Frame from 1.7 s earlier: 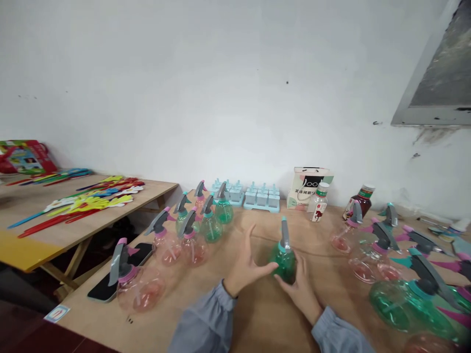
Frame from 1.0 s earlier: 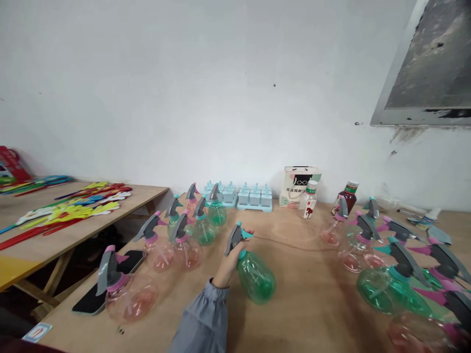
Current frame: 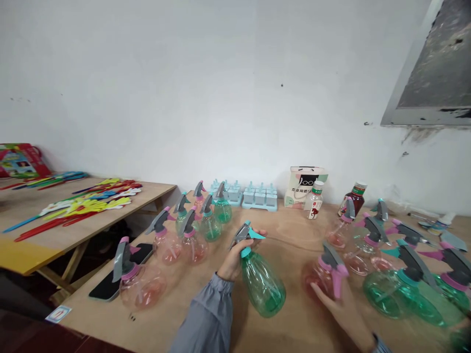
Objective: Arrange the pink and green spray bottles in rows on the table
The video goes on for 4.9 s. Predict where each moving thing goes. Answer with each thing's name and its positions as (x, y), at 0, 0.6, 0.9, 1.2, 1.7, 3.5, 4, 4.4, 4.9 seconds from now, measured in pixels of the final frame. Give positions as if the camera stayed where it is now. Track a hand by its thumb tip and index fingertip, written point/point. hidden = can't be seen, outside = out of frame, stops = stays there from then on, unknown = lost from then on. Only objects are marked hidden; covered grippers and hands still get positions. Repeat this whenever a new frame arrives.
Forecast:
green spray bottle with teal collar: (259, 277) (258, 289) (258, 290) (256, 295) (220, 282) (175, 285) stops
pink spray bottle: hidden (301, 252) (301, 252) (300, 254) (301, 258) (263, 332) (246, 308) (236, 338) outside
green spray bottle with teal collar: (390, 289) (390, 289) (390, 289) (390, 289) (390, 289) (390, 289) (392, 283) (364, 280) (317, 264)
left hand: (254, 240)/(256, 233) (254, 236)/(257, 243) (250, 233)/(257, 243) (255, 237)/(260, 247) (231, 246)/(233, 242) (273, 268)/(266, 255) (255, 271)/(252, 265) (261, 302)/(255, 245) (249, 273)/(255, 247)

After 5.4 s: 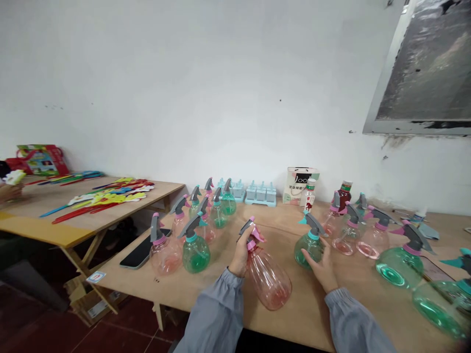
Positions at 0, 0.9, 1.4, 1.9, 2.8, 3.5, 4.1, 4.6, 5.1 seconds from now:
pink spray bottle: (266, 273) (262, 255) (250, 250) (248, 212) (249, 205) stops
green spray bottle with teal collar: (309, 246) (309, 248) (309, 247) (306, 247) (278, 249) (263, 270) (264, 272) (259, 256) (239, 244)
left hand: (255, 223)/(258, 232) (250, 220)/(252, 228) (258, 235)/(241, 214) (251, 223)/(242, 207) (286, 233)/(275, 220) (257, 232)/(263, 233) (260, 236)/(268, 232) (264, 233)/(263, 225) (248, 235)/(239, 221)
right hand: (303, 249)/(317, 237) (303, 250)/(316, 237) (303, 249)/(316, 236) (302, 250)/(314, 236) (289, 258)/(297, 238) (347, 242)/(356, 238) (341, 243)/(359, 239) (335, 239)/(361, 237) (334, 236)/(363, 236)

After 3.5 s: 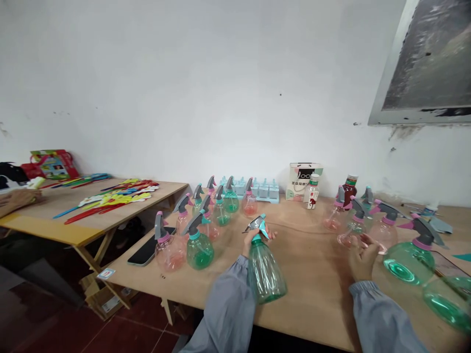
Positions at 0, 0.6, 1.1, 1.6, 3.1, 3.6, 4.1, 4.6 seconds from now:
green spray bottle with teal collar: (266, 267) (267, 268) (261, 252) (242, 241) (244, 212) stops
pink spray bottle: (351, 228) (351, 228) (355, 232) (356, 231) (289, 249) (270, 255) (267, 266) (272, 273)
pink spray bottle: (334, 214) (334, 214) (334, 214) (334, 214) (334, 214) (331, 230) (327, 247) (326, 247)
left hand: (259, 229)/(266, 230) (262, 232)/(271, 228) (267, 230)/(266, 222) (250, 232)/(242, 218) (290, 240)/(277, 219) (271, 234)/(263, 220) (264, 227)/(269, 224) (266, 227)/(268, 233)
right hand: (353, 238)/(362, 233) (346, 239)/(366, 235) (340, 235)/(368, 233) (340, 231)/(370, 232) (289, 255)/(296, 239) unknown

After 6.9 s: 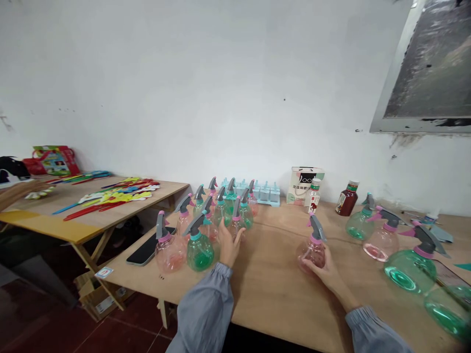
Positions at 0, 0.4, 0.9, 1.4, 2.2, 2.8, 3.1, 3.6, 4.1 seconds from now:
pink spray bottle: (311, 251) (287, 264) (263, 269) (266, 260) (270, 278) (271, 278) (266, 273) (227, 256) (222, 254)
green spray bottle with teal collar: (450, 305) (450, 305) hidden hidden (315, 252) stops
left hand: (242, 227)/(226, 217) (298, 262)/(281, 232) (276, 250)/(271, 237) (269, 243)/(270, 232) (267, 230)/(267, 239) (265, 229)/(265, 242) (267, 230)/(267, 244) (240, 234)/(233, 235) (236, 248)/(213, 237)
right hand: (304, 259)/(313, 242) (274, 286)/(278, 254) unknown

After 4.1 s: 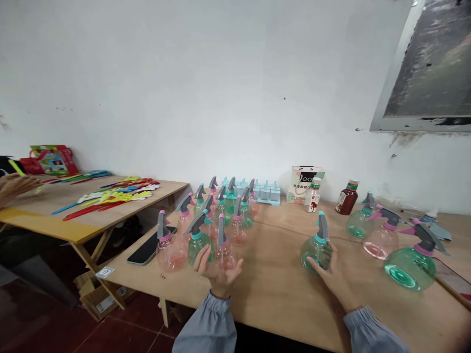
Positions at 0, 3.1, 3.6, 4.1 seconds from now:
green spray bottle with teal collar: (316, 250) (272, 267) (274, 254) (278, 207)
green spray bottle with pink collar: (410, 265) (410, 265) (386, 270) (364, 274)
left hand: (238, 247)/(215, 236) (284, 245)/(280, 237) (280, 264)/(269, 240) (279, 217)/(273, 202)

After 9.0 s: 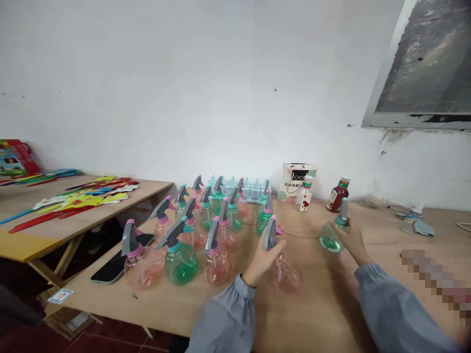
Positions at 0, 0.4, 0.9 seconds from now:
pink spray bottle: (282, 265) (280, 278) (283, 282)
green spray bottle with teal collar: (334, 232) (316, 250) (315, 249)
left hand: (286, 241)/(282, 228) (276, 236)/(276, 243) (273, 236)/(273, 246)
right hand: (332, 221)/(338, 219) (314, 240)/(319, 237) (314, 241)/(317, 238)

